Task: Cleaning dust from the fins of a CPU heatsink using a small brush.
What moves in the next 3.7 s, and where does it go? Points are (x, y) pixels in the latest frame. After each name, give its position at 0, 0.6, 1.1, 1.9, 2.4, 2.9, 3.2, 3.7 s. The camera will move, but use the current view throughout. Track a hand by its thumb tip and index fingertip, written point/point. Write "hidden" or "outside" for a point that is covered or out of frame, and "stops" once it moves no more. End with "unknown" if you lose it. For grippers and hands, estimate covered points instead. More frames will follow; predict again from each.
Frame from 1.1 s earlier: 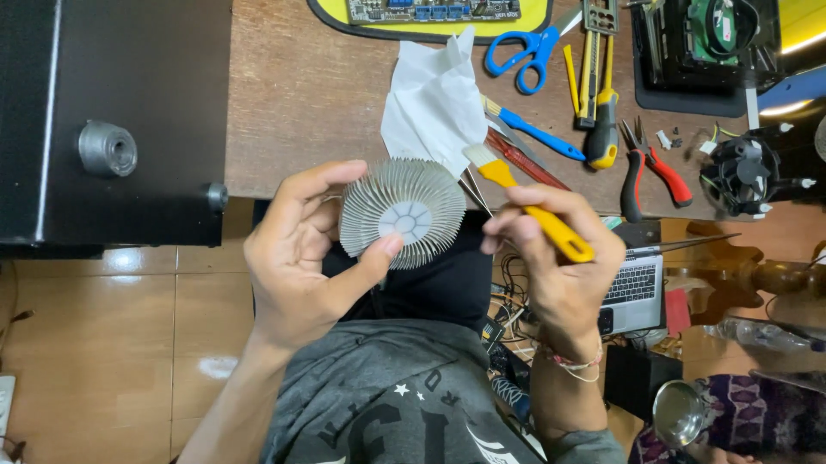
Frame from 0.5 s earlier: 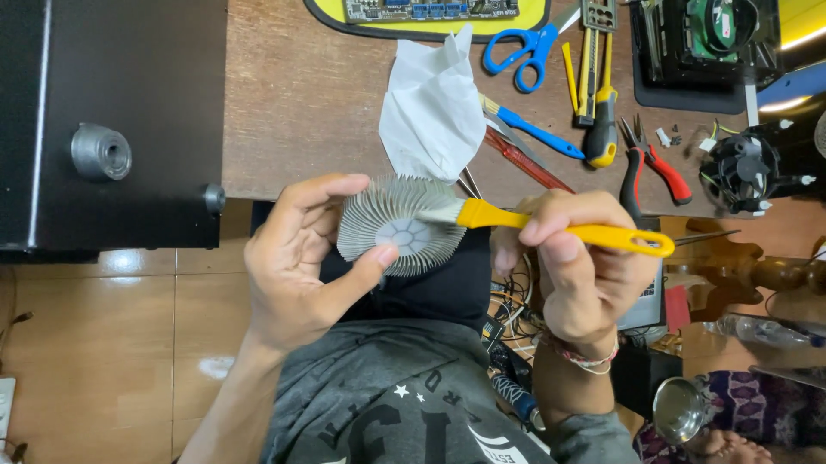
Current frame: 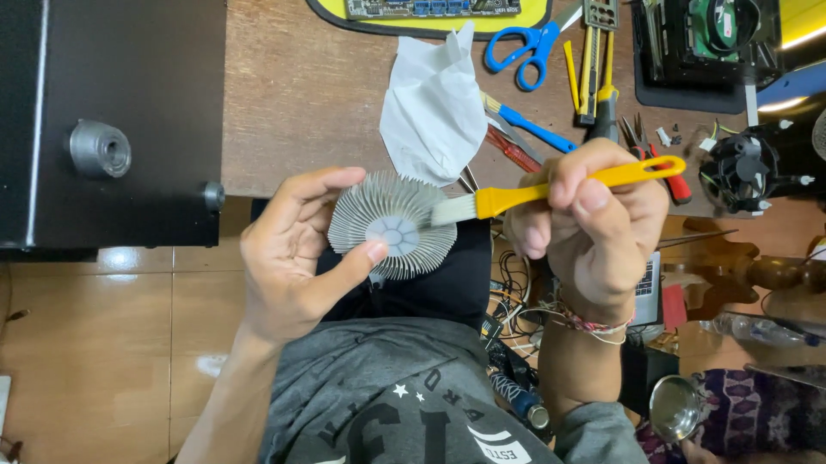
round finned aluminum CPU heatsink: (392, 228) (396, 245) (394, 239) (392, 241) (395, 243) (387, 222) (391, 224) (393, 227)
small yellow-handled brush: (555, 191) (547, 167) (555, 186) (548, 192) (544, 188) (570, 200) (550, 193) (540, 165)
left hand: (376, 252)/(355, 177) (375, 273)/(361, 190) (378, 263)/(360, 188) (375, 267)/(358, 190) (381, 269)/(364, 190) (376, 247)/(355, 172) (381, 250)/(361, 172) (382, 253)/(362, 178)
right hand: (587, 183)/(570, 195) (566, 161)/(551, 170) (596, 178)/(576, 188) (546, 199)/(538, 194) (557, 188)/(539, 194) (612, 194)/(593, 207) (586, 191)/(569, 200) (549, 169)/(535, 171)

